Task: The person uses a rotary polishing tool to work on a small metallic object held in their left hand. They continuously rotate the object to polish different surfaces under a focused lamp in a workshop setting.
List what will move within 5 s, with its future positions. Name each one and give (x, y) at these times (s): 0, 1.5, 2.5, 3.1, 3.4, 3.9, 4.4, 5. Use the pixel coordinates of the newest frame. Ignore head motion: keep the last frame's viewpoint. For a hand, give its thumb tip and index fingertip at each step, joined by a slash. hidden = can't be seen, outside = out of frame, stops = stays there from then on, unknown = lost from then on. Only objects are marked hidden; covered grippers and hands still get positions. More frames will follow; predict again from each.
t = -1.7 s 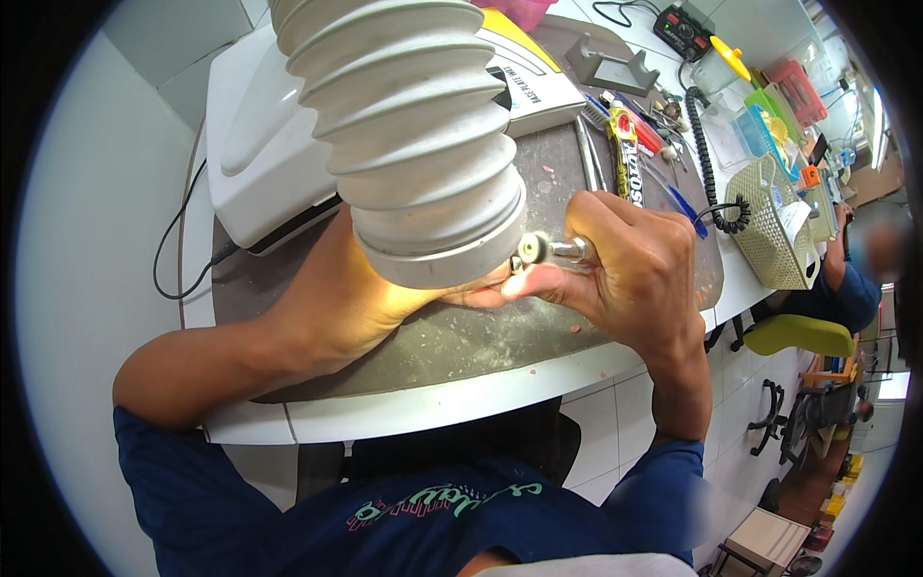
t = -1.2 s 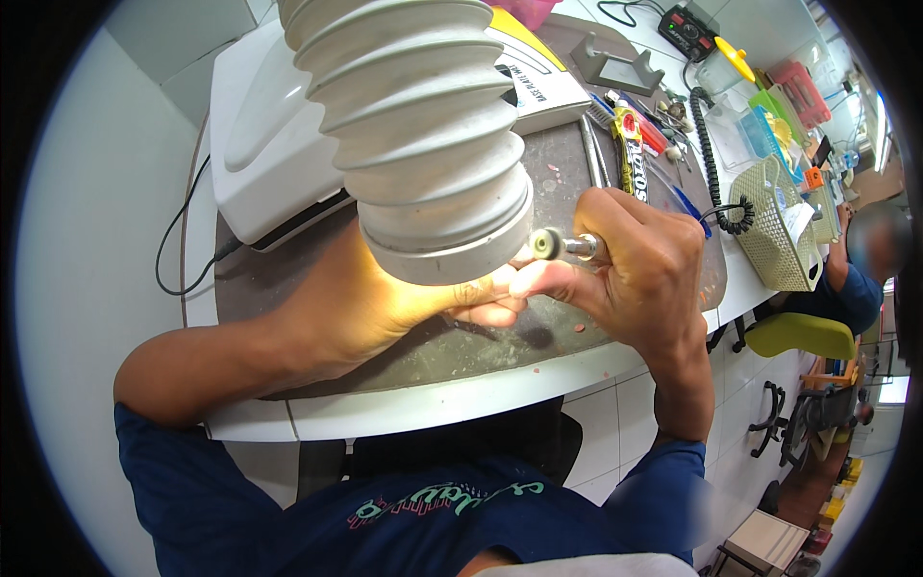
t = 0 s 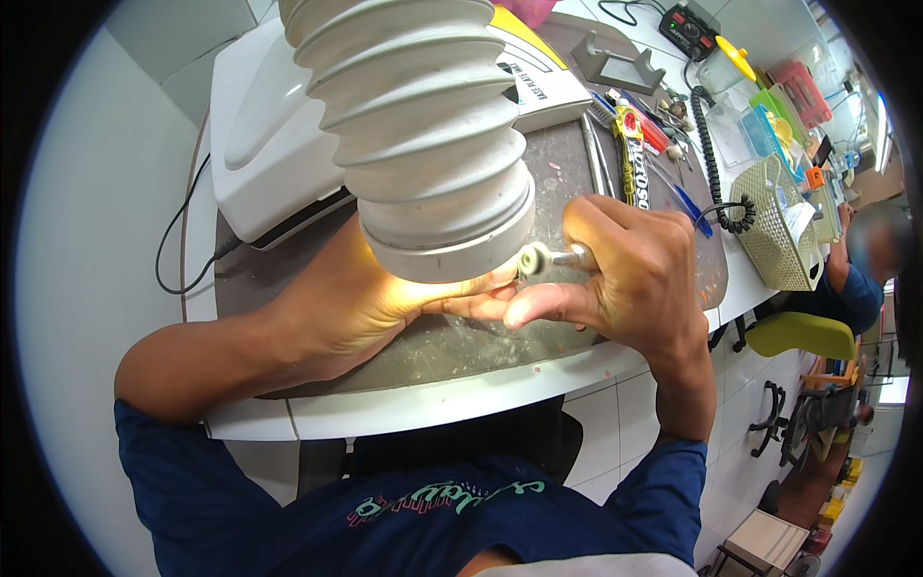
rotary polishing handpiece: (575, 258) (573, 259) (602, 281) (588, 247) (583, 249) (578, 257) (578, 256) (580, 248)
left hand: (496, 268)/(502, 214) (496, 270)/(507, 216) (506, 268)/(513, 256) (488, 263)/(499, 224) (485, 268)/(498, 221) (490, 268)/(495, 228) stops
right hand: (501, 326)/(596, 262) (502, 324)/(596, 261) (531, 304)/(607, 256) (510, 305)/(606, 252) (506, 305)/(602, 256) (501, 310)/(599, 260) (502, 306)/(597, 258) (503, 299)/(597, 256)

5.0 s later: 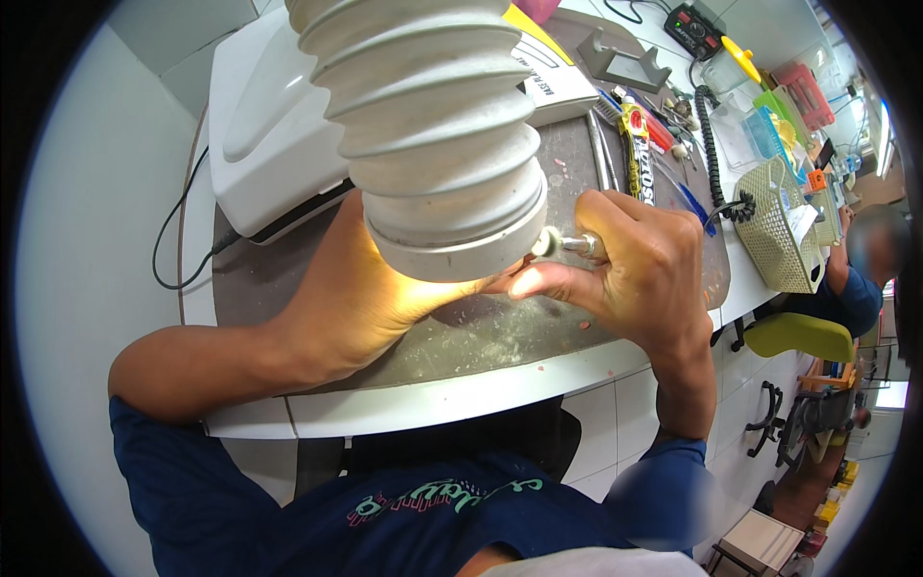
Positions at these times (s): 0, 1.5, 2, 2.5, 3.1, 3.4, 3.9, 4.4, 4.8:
right hand: (507, 296)/(603, 253) (511, 299)/(600, 246) (506, 310)/(599, 256) (506, 308)/(597, 253) (507, 304)/(601, 251) (509, 310)/(608, 249) (503, 314)/(602, 254) stops

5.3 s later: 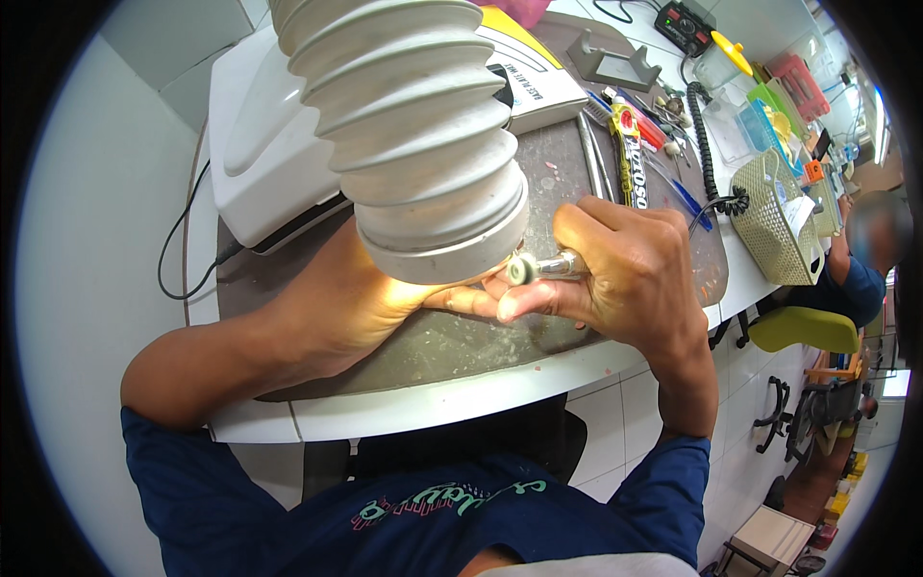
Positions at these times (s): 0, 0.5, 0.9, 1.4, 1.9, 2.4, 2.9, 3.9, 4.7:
rotary polishing handpiece: (565, 265) (581, 241) (571, 251) (568, 264) (594, 248) (581, 244) (569, 261) (572, 273) (590, 344)
left hand: (492, 265)/(505, 233) (485, 265)/(500, 225) (485, 268)/(493, 220) (485, 267)/(496, 222) (491, 265)/(495, 226) (486, 264)/(491, 220) (499, 278)/(494, 236) (499, 286)/(500, 249) (482, 247)/(498, 216)
right hand: (498, 324)/(589, 259) (508, 304)/(600, 243) (503, 310)/(595, 252) (503, 307)/(592, 257) (516, 289)/(604, 243) (514, 290)/(599, 247) (502, 307)/(589, 255) (513, 304)/(580, 256) (530, 291)/(546, 255)

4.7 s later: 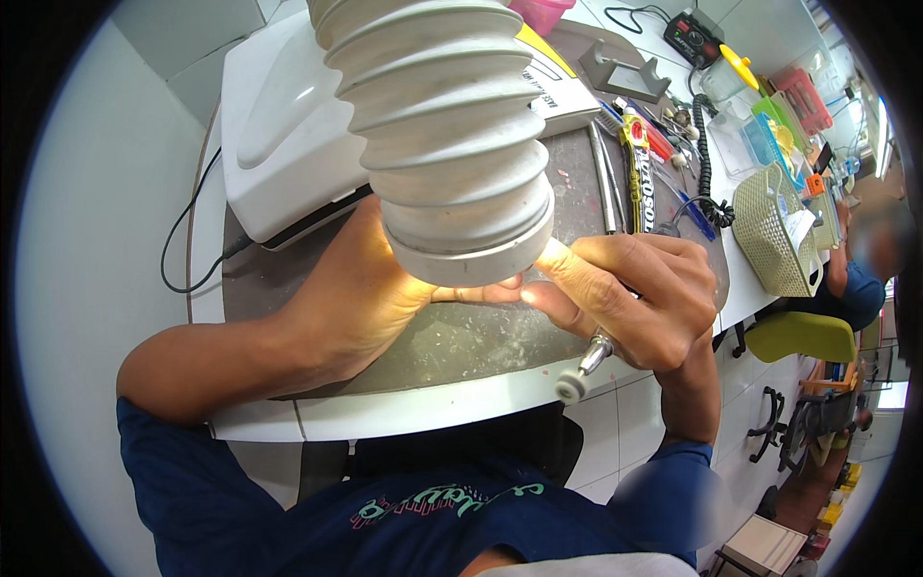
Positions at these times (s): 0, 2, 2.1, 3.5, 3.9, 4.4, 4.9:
rotary polishing handpiece: (598, 349) (610, 314) (608, 313) (619, 328) (627, 344) (610, 252) (589, 254)
left hand: (498, 252)/(513, 221) (501, 267)/(501, 240) (501, 266)/(500, 240) (526, 275)/(514, 240) (525, 276)/(528, 252) (507, 267)/(510, 228) (517, 288)/(498, 231)
right hand: (541, 297)/(559, 261) (553, 270)/(561, 249) (554, 270)/(560, 249) (551, 283)/(567, 256) (562, 279)/(583, 258) (520, 305)/(616, 257) (512, 309)/(606, 259)

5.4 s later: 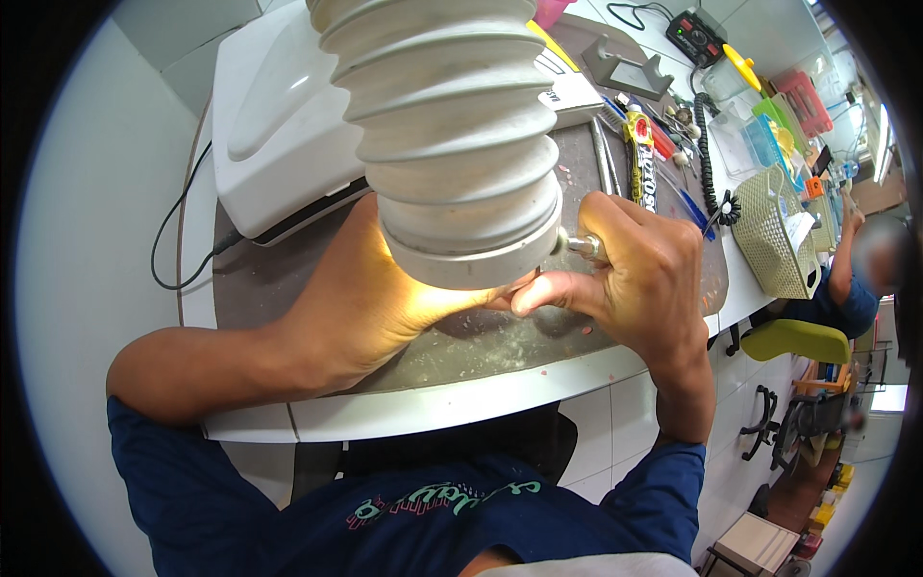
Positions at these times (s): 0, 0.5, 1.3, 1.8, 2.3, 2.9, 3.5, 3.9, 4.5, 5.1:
left hand: (515, 287)/(490, 228) (519, 289)/(504, 238) (520, 283)/(508, 239) (524, 281)/(513, 226) (523, 284)/(509, 227) (499, 258)/(506, 217) (519, 282)/(509, 231) (525, 286)/(504, 228) (502, 268)/(508, 212) (525, 291)/(502, 221)

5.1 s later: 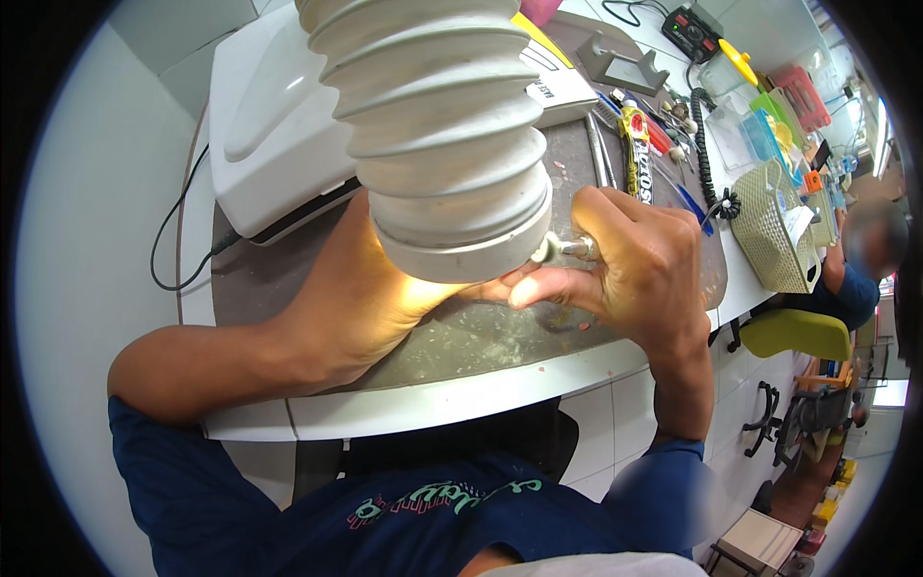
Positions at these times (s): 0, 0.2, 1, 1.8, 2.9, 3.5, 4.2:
rotary polishing handpiece: (584, 248) (588, 242) (608, 325) (616, 326) (613, 322) (616, 333) (622, 335)
left hand: (521, 287)/(498, 217) (514, 285)/(496, 225) (494, 265)/(498, 181) (510, 270)/(512, 234) (519, 265)/(515, 232) (507, 260)/(508, 231) (499, 266)/(508, 217)
right hand: (510, 303)/(600, 243) (514, 297)/(605, 246) (529, 292)/(560, 239) (558, 269)/(575, 250) (558, 269)/(572, 248) (556, 275)/(568, 252) (558, 275)/(576, 250)

